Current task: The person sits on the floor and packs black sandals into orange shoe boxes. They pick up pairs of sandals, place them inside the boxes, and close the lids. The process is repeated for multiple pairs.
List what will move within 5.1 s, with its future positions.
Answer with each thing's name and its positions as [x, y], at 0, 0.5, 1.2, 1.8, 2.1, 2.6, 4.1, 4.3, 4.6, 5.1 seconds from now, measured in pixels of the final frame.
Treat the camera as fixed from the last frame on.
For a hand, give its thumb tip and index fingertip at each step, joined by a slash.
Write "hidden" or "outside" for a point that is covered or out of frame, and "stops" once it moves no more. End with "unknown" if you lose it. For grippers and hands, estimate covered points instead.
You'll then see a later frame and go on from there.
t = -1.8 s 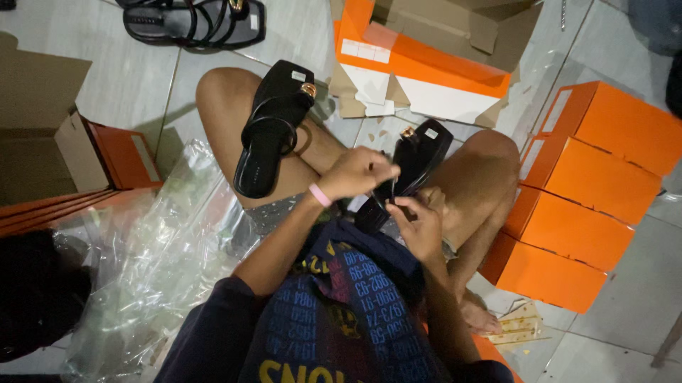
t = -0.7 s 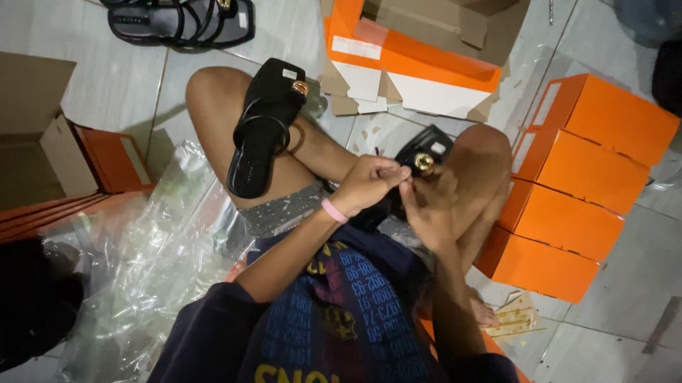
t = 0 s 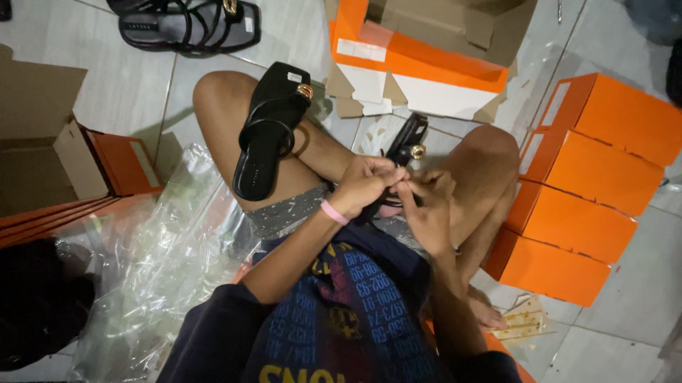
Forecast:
black sandal with gold ornament: [401, 157] [408, 158] [398, 161] [396, 165] [390, 143] [394, 143] [401, 47] [408, 43] stops
black sandal with gold ornament: [271, 130] [271, 130] [271, 130] [271, 130] [271, 130] [271, 130] [343, 158] [362, 160] [409, 158] [471, 83]
left hand: [404, 170]/[406, 179] [400, 178]/[398, 191] [380, 157]/[377, 168] [371, 211]/[375, 191] [379, 209]/[377, 183] [382, 217]/[371, 181] [319, 201]/[298, 172] [332, 193]/[325, 162] [365, 198]/[377, 175] [391, 122]/[398, 91]
right hand: [401, 185]/[396, 186] [393, 202]/[390, 196] [388, 204]/[386, 201] [421, 190]/[424, 171] [393, 210]/[403, 182] [396, 197]/[398, 188] [452, 31]/[459, 13] [453, 97]/[442, 94] [472, 134]/[463, 132] [543, 70]/[541, 40]

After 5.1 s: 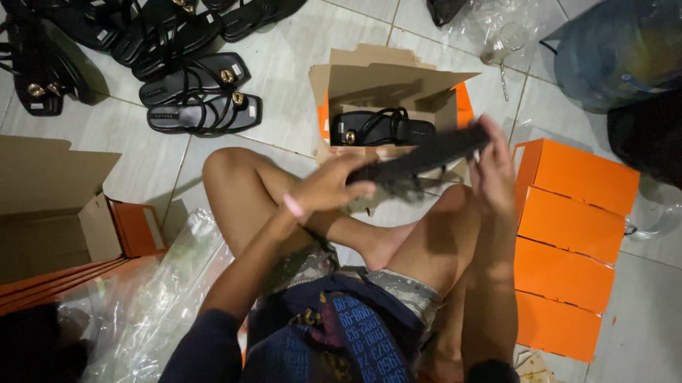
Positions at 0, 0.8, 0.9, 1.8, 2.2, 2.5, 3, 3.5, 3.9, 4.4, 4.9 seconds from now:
black sandal with gold ornament: [420, 160] [404, 134] [404, 136] [397, 140] [397, 140] [397, 140] hidden hidden hidden hidden hidden
orange shoe box: [392, 117] [394, 125] [399, 126] [395, 135] [391, 134] [392, 130] [391, 128] [393, 128] [389, 131] [391, 129] [391, 124]
left hand: [369, 190]/[374, 164] [354, 139]/[365, 114] [352, 145]/[357, 119] [351, 143]/[342, 110] [349, 146]/[339, 112] [348, 144]/[332, 103] [356, 148]/[365, 140] [352, 149]/[365, 140] [353, 150]/[364, 138] [360, 158]/[366, 147] [363, 163]/[366, 161]
right hand: [487, 144]/[481, 122] [452, 156]/[453, 125] [449, 166]/[463, 130] [416, 159]/[439, 127] [397, 102]/[434, 52] [381, 126]/[375, 92] [405, 168]/[394, 143] [413, 170]/[404, 154] [405, 173]/[403, 159] [414, 169]/[404, 157] [386, 174]/[386, 168]

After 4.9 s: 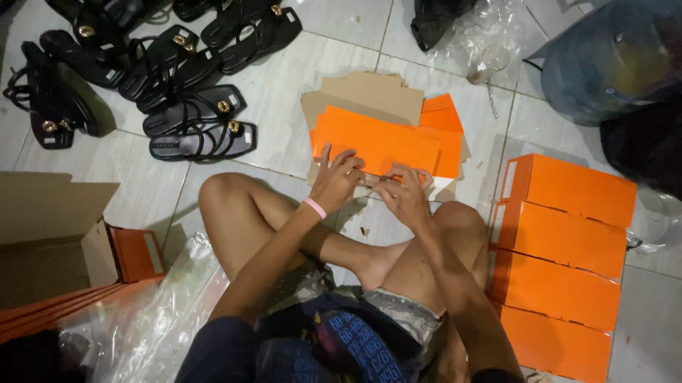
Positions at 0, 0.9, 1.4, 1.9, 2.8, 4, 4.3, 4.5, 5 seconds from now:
orange shoe box: [378, 145] [376, 143] [372, 144] [372, 153] [443, 161] [506, 109] [511, 119] stops
orange fold-up shoe box: [368, 100] [368, 100] [368, 100] [368, 100] [357, 148] [373, 138] [378, 144] [374, 137] [343, 151]
left hand: [356, 182]/[359, 181] [360, 169]/[368, 167] [375, 180]/[395, 121] [354, 186]/[363, 121] [358, 192]/[348, 151] [353, 199]/[351, 153] [337, 179]/[363, 174] [347, 173]/[358, 170] [292, 154]/[276, 126]
right hand: [379, 192]/[379, 186] [382, 174]/[382, 169] [457, 160]/[450, 150] [474, 162]/[440, 144] [489, 166]/[485, 162] [544, 110]/[532, 118] [503, 151]/[511, 147] [445, 182]/[461, 174] [357, 178]/[365, 174]

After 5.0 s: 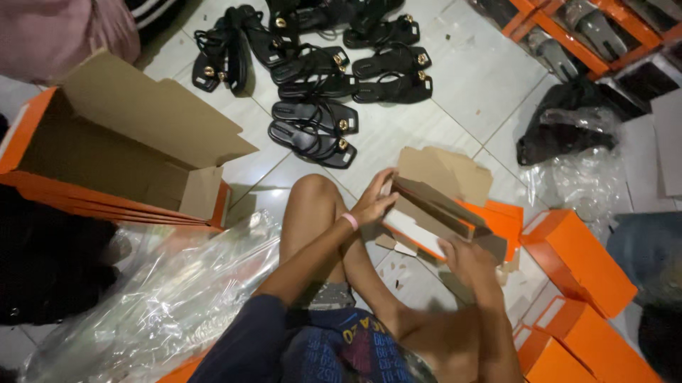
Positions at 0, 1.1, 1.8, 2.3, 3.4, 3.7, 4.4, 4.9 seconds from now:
orange fold-up shoe box: [435, 215] [445, 221] [436, 216] [428, 216] [434, 211] [448, 209] [508, 204] [508, 204]
left hand: [400, 199]/[396, 170] [416, 220]/[415, 204] [397, 174]/[393, 168] [376, 181]/[378, 177] [416, 143]/[398, 155] [399, 151]/[391, 132] [299, 188]/[273, 175] [299, 193]/[275, 178]
right hand: [442, 246]/[446, 244] [464, 247]/[471, 240] [533, 241]/[522, 221] [578, 311]/[570, 270] [460, 269]/[464, 263] [469, 255]/[466, 249] [336, 202]/[338, 193] [318, 216]/[312, 207]

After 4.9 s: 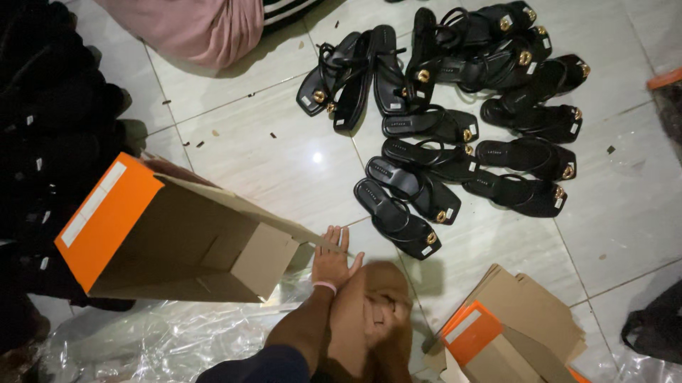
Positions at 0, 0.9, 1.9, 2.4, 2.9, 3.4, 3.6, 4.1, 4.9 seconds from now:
orange shoe box: [176, 239] [176, 221] [331, 146] [461, 345] [479, 338] [485, 320] [525, 320] stops
left hand: [361, 254]/[343, 227] [355, 259]/[339, 233] [235, 274]/[215, 255] [408, 332]/[408, 277] [487, 331]/[485, 314] [457, 324]/[454, 294] [427, 351]/[423, 334] outside outside
right hand: [370, 308]/[369, 297] [216, 301]/[215, 281] [326, 322]/[323, 307] outside outside outside outside outside outside

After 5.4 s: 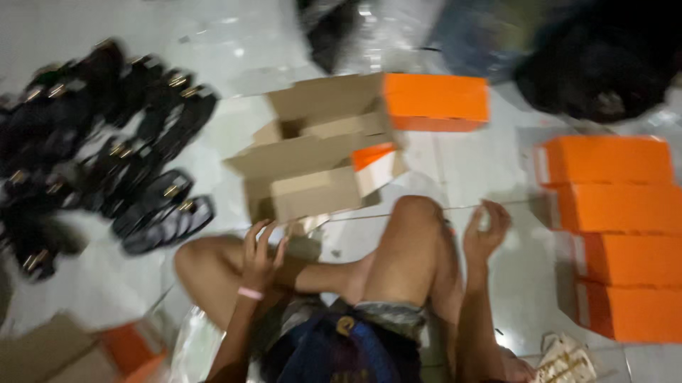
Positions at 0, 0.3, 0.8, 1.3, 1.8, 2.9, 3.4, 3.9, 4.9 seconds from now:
black sandal with gold ornament: [133, 181] [133, 181] [133, 181] [110, 118] [120, 121] [223, 270] [212, 284] [239, 282] [238, 289]
black sandal with gold ornament: [104, 173] [104, 173] [104, 173] [93, 99] [125, 107] [269, 247] [285, 259] [301, 254] [301, 254]
left hand: [284, 233]/[273, 218] [209, 196]/[202, 194] [229, 228]/[207, 220] [235, 228]/[214, 222] [236, 235]/[220, 221] [213, 243]/[212, 235] [261, 262]/[261, 260] [266, 259]/[270, 254] [265, 278]/[265, 276]
right hand: [479, 207]/[484, 200] [298, 183]/[293, 177] [194, 129]/[166, 120] [188, 104]/[173, 110] [187, 108]/[181, 99] [268, 285]/[275, 268] [289, 289]/[292, 267] [294, 264]/[291, 267] [284, 283]/[288, 280]

